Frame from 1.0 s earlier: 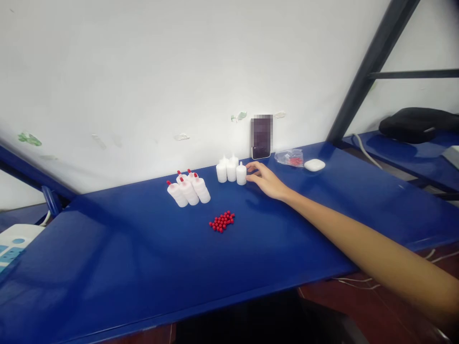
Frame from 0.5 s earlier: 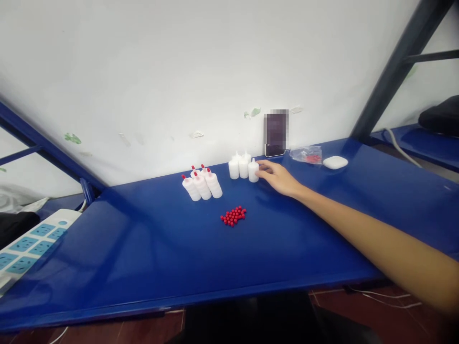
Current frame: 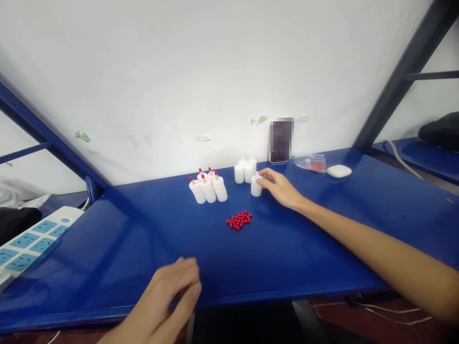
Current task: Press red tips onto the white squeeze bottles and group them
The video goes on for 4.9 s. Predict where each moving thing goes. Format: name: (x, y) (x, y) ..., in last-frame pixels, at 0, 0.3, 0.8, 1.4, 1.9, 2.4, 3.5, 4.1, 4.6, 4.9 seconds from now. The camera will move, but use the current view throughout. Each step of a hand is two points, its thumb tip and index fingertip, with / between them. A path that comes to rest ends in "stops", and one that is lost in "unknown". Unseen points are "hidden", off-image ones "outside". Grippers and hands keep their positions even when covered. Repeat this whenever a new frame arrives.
white squeeze bottle: (256, 185) (256, 186) (252, 192) (241, 191) (242, 191) (243, 189) (242, 202) (238, 216) (233, 214) (235, 218)
left hand: (194, 298)/(195, 309) (219, 216)/(206, 224) (224, 216)/(223, 222) (232, 230)/(225, 221) (234, 227)/(225, 225) (233, 227)/(223, 226) (229, 218)/(219, 224) (225, 220)/(219, 225) (223, 212)/(215, 223) (225, 214)/(230, 221)
right hand: (257, 179)/(257, 178) (257, 183)/(252, 180) (252, 196)/(243, 194) (238, 192)/(232, 191) (231, 195)/(236, 195) (235, 190)/(236, 191) (235, 208)/(239, 207) (232, 227)/(232, 217) (230, 217)/(222, 212) (231, 220)/(216, 213)

